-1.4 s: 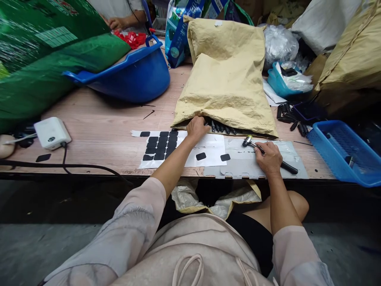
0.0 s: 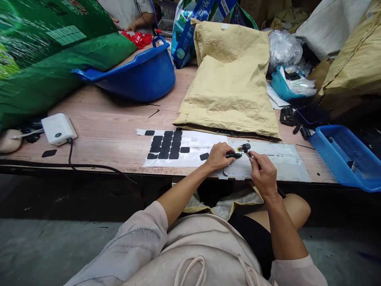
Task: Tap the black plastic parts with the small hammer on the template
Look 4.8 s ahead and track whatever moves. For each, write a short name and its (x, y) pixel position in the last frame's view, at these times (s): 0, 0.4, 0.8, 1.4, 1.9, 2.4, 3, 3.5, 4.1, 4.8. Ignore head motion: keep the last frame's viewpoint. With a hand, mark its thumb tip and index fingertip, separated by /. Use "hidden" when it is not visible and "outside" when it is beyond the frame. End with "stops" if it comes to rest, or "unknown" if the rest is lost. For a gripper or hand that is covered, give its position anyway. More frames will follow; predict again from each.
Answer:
small hammer with black handle: (261, 168) (259, 170) (261, 170) (274, 153) stops
black plastic part: (233, 155) (232, 154) (232, 154) (234, 154) (234, 155) (234, 154) (234, 155) (234, 155) (230, 197) hidden
left hand: (233, 159)/(234, 154) (232, 156)/(234, 154) (232, 157)/(234, 154) (234, 157)/(232, 154) (233, 158)/(232, 154) (233, 157)/(232, 153) (234, 157)/(232, 154) (233, 158)/(232, 155) (229, 200)/(230, 197) (211, 127)/(211, 128)
right hand: (252, 158)/(247, 152) (248, 160)/(243, 154) (251, 159)/(246, 153) (260, 146)/(258, 143) stops

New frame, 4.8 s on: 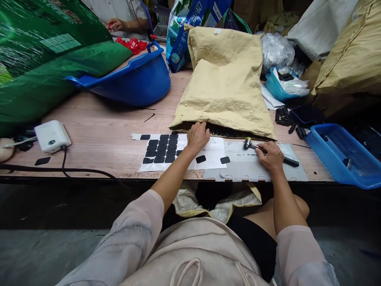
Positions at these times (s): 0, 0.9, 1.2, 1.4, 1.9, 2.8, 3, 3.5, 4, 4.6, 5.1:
small hammer with black handle: (271, 154) (270, 154) (272, 158) (265, 165) (261, 172) (270, 154) stops
left hand: (206, 129)/(207, 130) (233, 159)/(231, 156) (233, 159)/(232, 156) (232, 159)/(233, 156) (232, 159)/(234, 156) (234, 159)/(233, 154) (234, 159)/(233, 155) (235, 160)/(235, 156) (217, 205)/(219, 198) (210, 128)/(214, 117) (216, 130)/(214, 126)
right hand: (257, 148)/(256, 146) (256, 148)/(255, 145) (261, 148)/(257, 143) (257, 156)/(252, 148) (250, 163)/(243, 154) (256, 147)/(253, 144) stops

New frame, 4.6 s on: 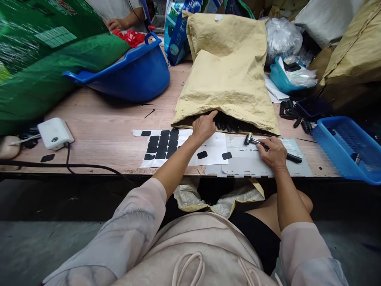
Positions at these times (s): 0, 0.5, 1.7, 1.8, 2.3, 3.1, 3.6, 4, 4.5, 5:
small hammer with black handle: (273, 149) (272, 150) (272, 150) (273, 149) (273, 149) (273, 149) (273, 149) (273, 149) (258, 161) (255, 168)
left hand: (211, 124)/(216, 112) (217, 125)/(216, 121) (235, 154)/(233, 145) (237, 152)/(235, 146) (230, 155)/(233, 150) (248, 117)/(242, 98) (250, 124)/(243, 106) (231, 154)/(229, 150) stops
right hand: (258, 144)/(257, 141) (258, 144)/(257, 141) (258, 144)/(257, 141) (259, 144)/(257, 141) (258, 144)/(257, 141) (259, 144)/(257, 141) (258, 144)/(257, 141) (260, 142)/(258, 141) (248, 153)/(242, 145) (246, 159)/(238, 151)

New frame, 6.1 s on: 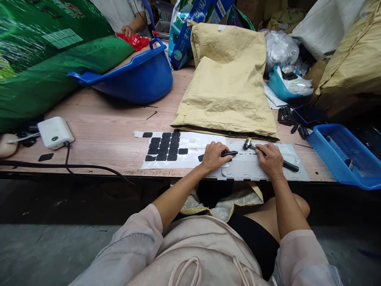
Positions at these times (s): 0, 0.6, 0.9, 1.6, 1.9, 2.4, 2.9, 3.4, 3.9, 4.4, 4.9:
small hammer with black handle: (270, 156) (271, 157) (271, 157) (271, 157) (271, 157) (271, 157) (271, 156) (260, 164) (261, 161) (272, 158) (270, 156)
black plastic part: hidden hidden hidden hidden (220, 138) (230, 148) (232, 152) (229, 149) (231, 149) (230, 150) (238, 171)
left hand: (230, 157)/(228, 153) (221, 205)/(223, 199) (218, 138)/(220, 142) (223, 131)/(221, 128) (216, 135)/(220, 134) (225, 150)/(226, 148) (232, 156)/(231, 150) (229, 152)/(231, 149) (229, 151)/(231, 150) (228, 153)/(229, 151) (237, 176)/(235, 172)
right hand: (258, 149)/(255, 146) (258, 149)/(255, 145) (258, 150)/(255, 146) (257, 150)/(255, 146) (257, 150)/(255, 146) (257, 150)/(255, 146) (258, 149)/(255, 145) (248, 152)/(244, 146) (250, 151)/(244, 144) (259, 147)/(255, 143) (257, 149)/(254, 145)

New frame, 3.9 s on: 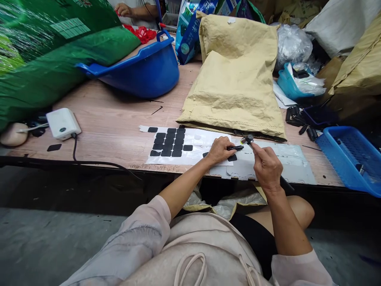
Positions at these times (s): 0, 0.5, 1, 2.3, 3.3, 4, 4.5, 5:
small hammer with black handle: (267, 162) (277, 159) (275, 157) (275, 158) (273, 163) (265, 173) (277, 165) (275, 156)
black plastic part: (235, 148) (235, 149) (242, 170) hidden hidden hidden hidden hidden
black plastic part: hidden hidden hidden hidden (235, 155) (234, 154) (235, 155) (243, 177)
left hand: (233, 151)/(235, 150) (232, 152)/(233, 150) (241, 176)/(239, 172) (229, 132)/(234, 130) (234, 159)/(235, 155) (235, 157)/(236, 155) (235, 158)/(235, 155) (240, 181)/(240, 176)
right hand: (255, 152)/(249, 144) (264, 148)/(260, 144) (262, 149)/(259, 145) (261, 150)/(258, 146) (262, 153)/(257, 146) (254, 162)/(247, 153) (266, 153)/(261, 145) (262, 148)/(259, 144)

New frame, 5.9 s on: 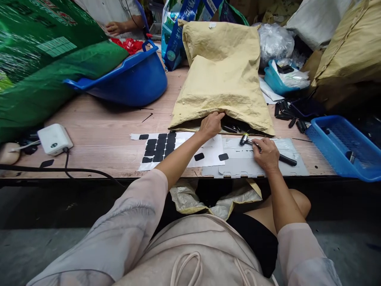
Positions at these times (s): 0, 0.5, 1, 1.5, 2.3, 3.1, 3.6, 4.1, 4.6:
small hammer with black handle: (268, 152) (268, 151) (268, 152) (270, 153) (257, 163) (269, 152) stops
black plastic part: hidden (236, 130) (228, 143) (226, 151) (228, 150) (228, 150) (226, 198) hidden hidden
left hand: (218, 122)/(224, 118) (231, 132)/(237, 131) (227, 144)/(227, 141) (225, 154)/(227, 150) (226, 154)/(228, 151) (226, 154)/(226, 151) (225, 202)/(227, 198) (216, 147)/(217, 146) (221, 128)/(219, 129)
right hand: (254, 145)/(251, 141) (254, 145)/(251, 141) (254, 145)/(251, 141) (256, 145)/(252, 141) (245, 154)/(238, 146) (254, 145)/(251, 141) stops

